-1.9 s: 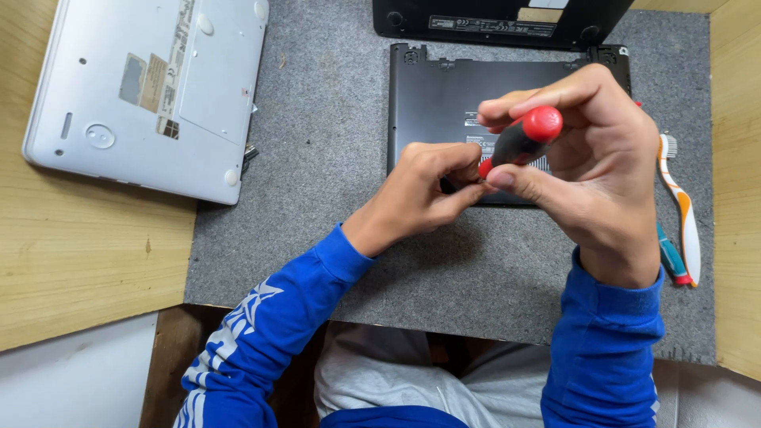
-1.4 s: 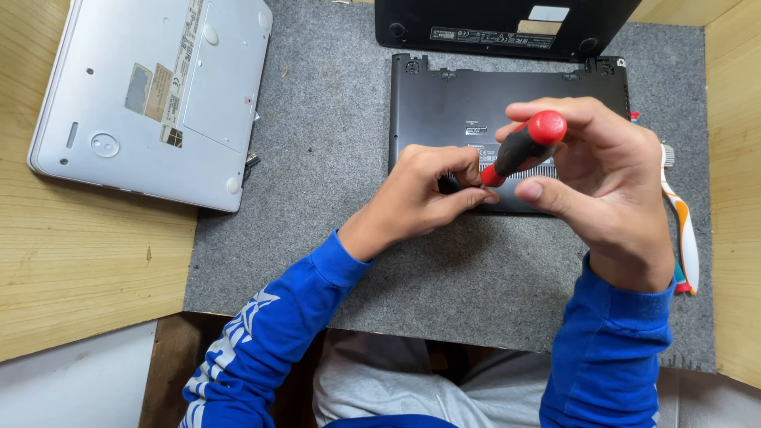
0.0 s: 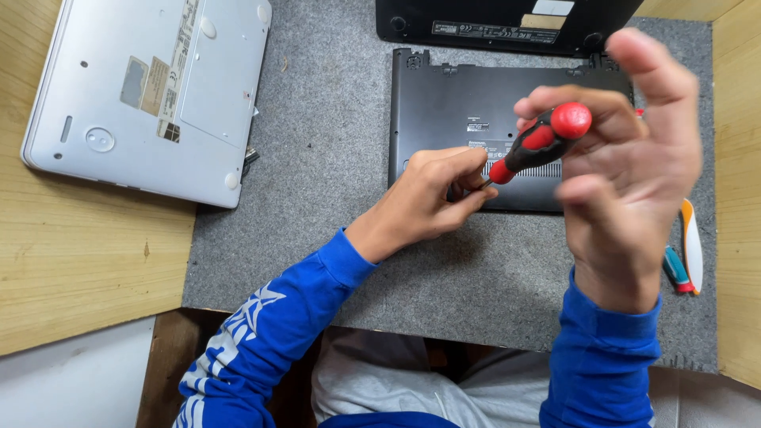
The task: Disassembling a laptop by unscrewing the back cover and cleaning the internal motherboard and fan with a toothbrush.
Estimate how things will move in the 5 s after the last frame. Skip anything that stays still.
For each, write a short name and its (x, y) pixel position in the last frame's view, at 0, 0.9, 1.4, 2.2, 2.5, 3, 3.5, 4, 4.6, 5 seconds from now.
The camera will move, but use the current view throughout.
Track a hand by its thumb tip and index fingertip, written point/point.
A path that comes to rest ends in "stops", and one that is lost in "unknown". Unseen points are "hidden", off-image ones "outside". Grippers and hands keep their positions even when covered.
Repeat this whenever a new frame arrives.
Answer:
red and black screwdriver: (526, 151) (511, 153) (517, 153) (536, 123) (542, 140) (541, 145) (619, 138) (732, 130) (632, 180) (741, 230)
left hand: (496, 189)/(460, 189) (506, 174)/(508, 151) (522, 176)/(499, 158) (519, 172)/(540, 118) (544, 179)/(527, 157) (544, 184)/(523, 165) (475, 173)/(502, 158) (420, 163)/(440, 141) (475, 169)/(469, 198) (307, 161)/(305, 130)
right hand: (562, 182)/(622, 45) (498, 92)/(497, 108) (512, 161)/(516, 115) (550, 132)/(563, 76) (548, 174)/(553, 88) (515, 180)/(540, 92) (633, 141)/(710, 48) outside (713, 184)/(742, 184) outside

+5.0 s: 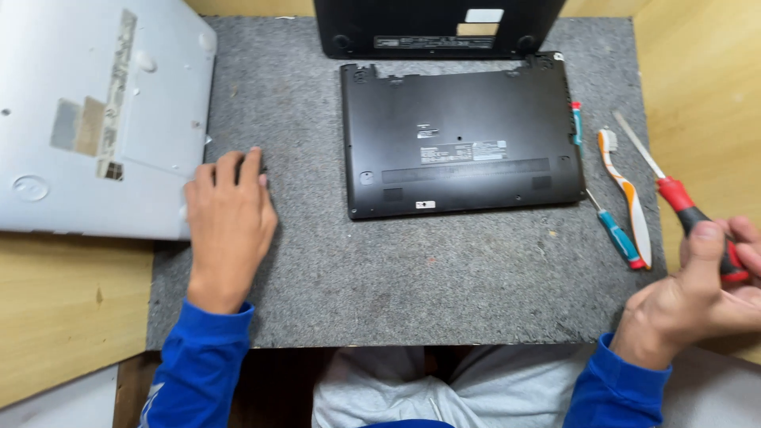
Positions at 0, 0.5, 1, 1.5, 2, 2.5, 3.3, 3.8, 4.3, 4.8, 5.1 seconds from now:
red and black screwdriver: (680, 202) (636, 163) (652, 174) stops
black laptop back cover: (461, 139) (466, 138) (461, 129) (484, 66) (441, 54) (459, 54) (447, 0) stops
black laptop body with motherboard: hidden hidden (461, 200) (446, 183) (426, 187) (436, 173) stops
orange and white toothbrush: (628, 194) (628, 194) (628, 194) (628, 194) (628, 194) (572, 213) (492, 241) (422, 280) (453, 190) (544, 149) (546, 132)
left hand: (262, 183)/(256, 153) (414, 220)/(407, 133) (403, 200)/(390, 148) (310, 74)/(320, 89) (293, 61)/(289, 100) (335, 69)/(338, 70) (325, 88)/(329, 79) (331, 96)/(327, 77) (322, 100)/(317, 113) (333, 96)/(329, 107) (336, 82)/(333, 98)
right hand: (713, 222)/(734, 250) (645, 208)/(649, 179) (543, 200)/(562, 153) (631, 41)/(687, 10) (485, 156)/(524, 124) (613, 158)/(611, 146) (495, 258)/(494, 238) (413, 288)/(426, 297) (440, 189)/(462, 205) (540, 153)/(554, 173) (544, 136)/(558, 150)

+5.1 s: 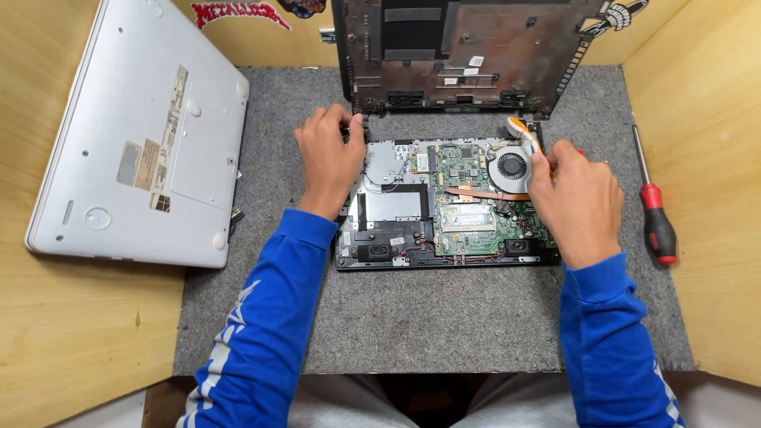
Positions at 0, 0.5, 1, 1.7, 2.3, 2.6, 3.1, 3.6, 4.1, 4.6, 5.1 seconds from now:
orange and white toothbrush: (542, 157) (430, 188) (460, 171) (436, 191) (468, 167) (442, 192) (446, 184) (453, 179) (460, 174) (467, 169) (445, 186)
right hand: (540, 158)/(554, 172) (429, 187)/(426, 185) (457, 166)/(460, 166) (439, 190)/(449, 196) (477, 170)/(484, 173) (446, 189)/(452, 190) (452, 182)/(454, 181) (459, 176)/(459, 176) (465, 171)/(466, 170) (469, 168)/(473, 168) (450, 185)/(456, 186)

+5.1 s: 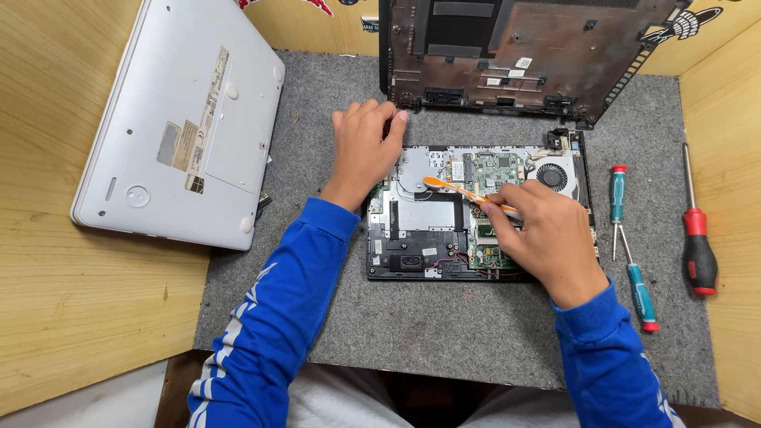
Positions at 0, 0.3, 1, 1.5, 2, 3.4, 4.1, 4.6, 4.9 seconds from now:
black laptop body with motherboard: (478, 212) (478, 212) (478, 212) (478, 212) (478, 212) (484, 215) (480, 228) stops
orange and white toothbrush: (482, 201) (483, 201) (495, 192) (502, 188) (479, 197) (524, 187) (516, 207) (518, 218) (471, 255)
left hand: (402, 115)/(394, 135) (404, 115)/(395, 136) (393, 104)/(396, 133) (396, 108)/(397, 133) (395, 109)/(397, 135) (416, 120)/(401, 143) (426, 143)/(399, 155) (433, 142)/(411, 158) (387, 97)/(403, 115)
right hand: (488, 204)/(495, 207) (488, 203)/(493, 205) (497, 194)/(504, 196) (505, 192)/(510, 192) (484, 199)/(489, 202) (526, 189)/(535, 195) (523, 214)/(530, 223) (530, 225)/(533, 235) (472, 261)/(483, 268)

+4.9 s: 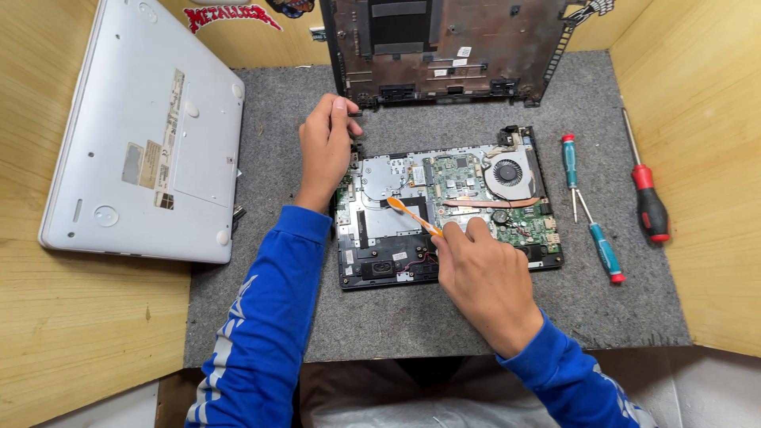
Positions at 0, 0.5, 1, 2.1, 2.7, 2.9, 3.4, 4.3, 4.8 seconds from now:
orange and white toothbrush: (438, 234) (412, 174) (530, 255) (541, 251) (484, 193) (505, 181) (566, 224) (563, 229) (571, 232)
copper heat pipe with heatsink: (497, 203) (497, 203) (497, 203) (497, 203) (497, 203) (497, 203) (497, 203) (504, 185) (506, 180)
left hand: (338, 99)/(356, 114) (315, 99)/(343, 104) (368, 123)/(361, 140) (432, 269)/(426, 252) (422, 286)/(419, 282) (420, 233)/(423, 227) (462, 211)/(448, 174) (473, 223)/(458, 197) (470, 201)/(463, 183)
right hand: (439, 239)/(452, 245) (412, 174)/(431, 180) (527, 267)/(542, 275) (529, 259)/(548, 239) (469, 210)/(485, 199) (500, 193)/(500, 177) (576, 242)/(576, 236) (573, 247)/(572, 236) (579, 248)/(579, 237)

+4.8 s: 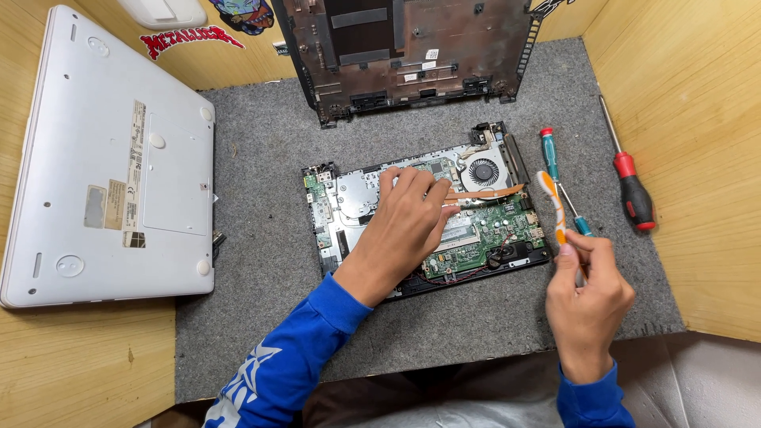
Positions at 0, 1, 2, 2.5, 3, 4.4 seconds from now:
orange and white toothbrush: (560, 231) (553, 239) (553, 227) (472, 204) (449, 237) (444, 312)
copper heat pipe with heatsink: (485, 194) (288, 162) (282, 146) stops
left hand: (455, 209)/(447, 190) (264, 190)/(252, 171) (274, 172)/(245, 146) (345, 150)/(343, 141) (365, 169)/(357, 158) (334, 160)/(334, 160)
right hand: (569, 247)/(569, 236) (564, 263)/(563, 256) (566, 249)/(562, 243) (488, 215)/(476, 215) (463, 251)/(455, 241) (454, 332)/(449, 318)

